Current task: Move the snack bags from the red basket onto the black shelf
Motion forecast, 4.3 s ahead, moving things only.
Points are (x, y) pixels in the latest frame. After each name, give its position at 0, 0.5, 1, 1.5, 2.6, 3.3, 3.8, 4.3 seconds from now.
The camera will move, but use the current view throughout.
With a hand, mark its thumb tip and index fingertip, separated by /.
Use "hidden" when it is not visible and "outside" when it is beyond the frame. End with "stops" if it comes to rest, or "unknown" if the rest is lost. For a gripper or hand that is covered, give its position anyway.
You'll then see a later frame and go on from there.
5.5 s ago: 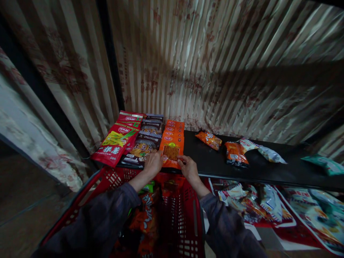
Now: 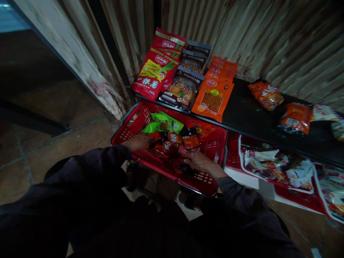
flat orange spicy-strip snack packet: hidden hidden hidden (190, 154) (181, 152) (200, 141) (201, 137) (195, 139)
right hand: (185, 161)/(182, 161) (171, 161)/(166, 156) (173, 151)/(169, 151) (195, 160)/(190, 146) (189, 156)/(188, 159) (219, 124)/(211, 129) (228, 117)/(221, 124) (221, 126)/(218, 124)

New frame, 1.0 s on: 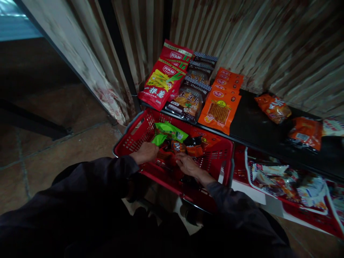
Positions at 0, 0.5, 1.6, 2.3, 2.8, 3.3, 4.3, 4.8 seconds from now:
flat orange spicy-strip snack packet: hidden (196, 165) (186, 163) (208, 155) (210, 151) (203, 152) (194, 152) (209, 132)
right hand: (177, 160)/(173, 160) (200, 172)/(195, 157) (194, 167)/(192, 170) (231, 138)/(220, 142) (241, 132)/(231, 137) (232, 140)/(228, 137) (215, 147)/(209, 147) (233, 138)/(229, 137)

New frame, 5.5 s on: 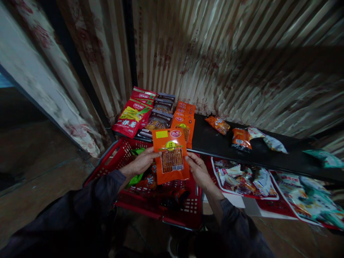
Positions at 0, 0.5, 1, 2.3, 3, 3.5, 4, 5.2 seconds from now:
flat orange spicy-strip snack packet: (171, 156) (174, 163) (174, 163) (176, 161) (175, 159) (174, 153) (176, 147) (176, 148)
left hand: (164, 154)/(167, 149) (168, 160)/(171, 153) (166, 152)/(169, 151) (169, 156)/(171, 155) (168, 151)/(171, 150) (168, 145)/(169, 144) (168, 153)/(170, 146) (173, 158)/(169, 142)
right hand: (185, 157)/(182, 155) (187, 155)/(184, 151) (187, 155)/(185, 151) (190, 153)/(188, 151) (189, 155)/(186, 151) (184, 161)/(182, 155) (184, 158)/(183, 151) (182, 163)/(179, 154)

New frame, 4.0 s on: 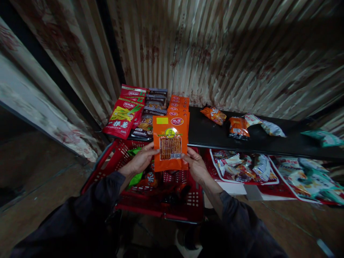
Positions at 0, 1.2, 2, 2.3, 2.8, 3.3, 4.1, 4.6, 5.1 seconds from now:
flat orange spicy-strip snack packet: (170, 144) (170, 146) (165, 147) (164, 151) (165, 162) (170, 169) (172, 169) (168, 160) (171, 159)
left hand: (162, 152)/(165, 144) (168, 156)/(163, 140) (166, 159)/(171, 150) (160, 151)/(167, 149) (158, 149)/(168, 151) (164, 153)/(174, 156) (163, 157)/(165, 157) (160, 153)/(160, 151) (163, 161)/(165, 156)
right hand: (180, 155)/(179, 148) (177, 160)/(174, 152) (168, 172)/(160, 162) (163, 176)/(155, 163) (182, 154)/(181, 146) (184, 150)/(182, 149) (185, 149)/(185, 149) (183, 152)/(183, 151) (185, 150)/(185, 149)

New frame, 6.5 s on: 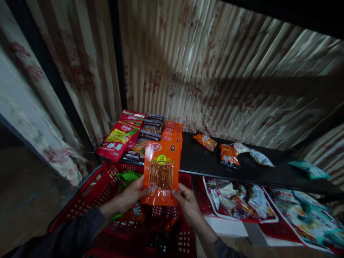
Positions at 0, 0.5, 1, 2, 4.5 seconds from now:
flat orange spicy-strip snack packet: (162, 173) (166, 181) (174, 158) (171, 153) (169, 152)
left hand: (157, 190)/(160, 177) (164, 194)/(165, 181) unknown
right hand: (172, 191)/(167, 186) (176, 190)/(171, 194) (182, 167)/(180, 172) (178, 158)/(178, 155) (172, 226)/(175, 188)

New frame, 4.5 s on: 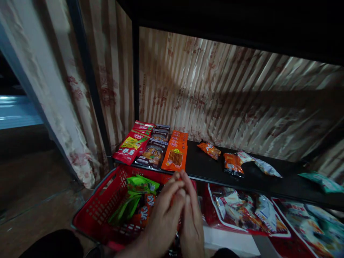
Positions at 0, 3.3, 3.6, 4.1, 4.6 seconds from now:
right hand: (180, 211)/(183, 182) (188, 139)/(188, 140) unknown

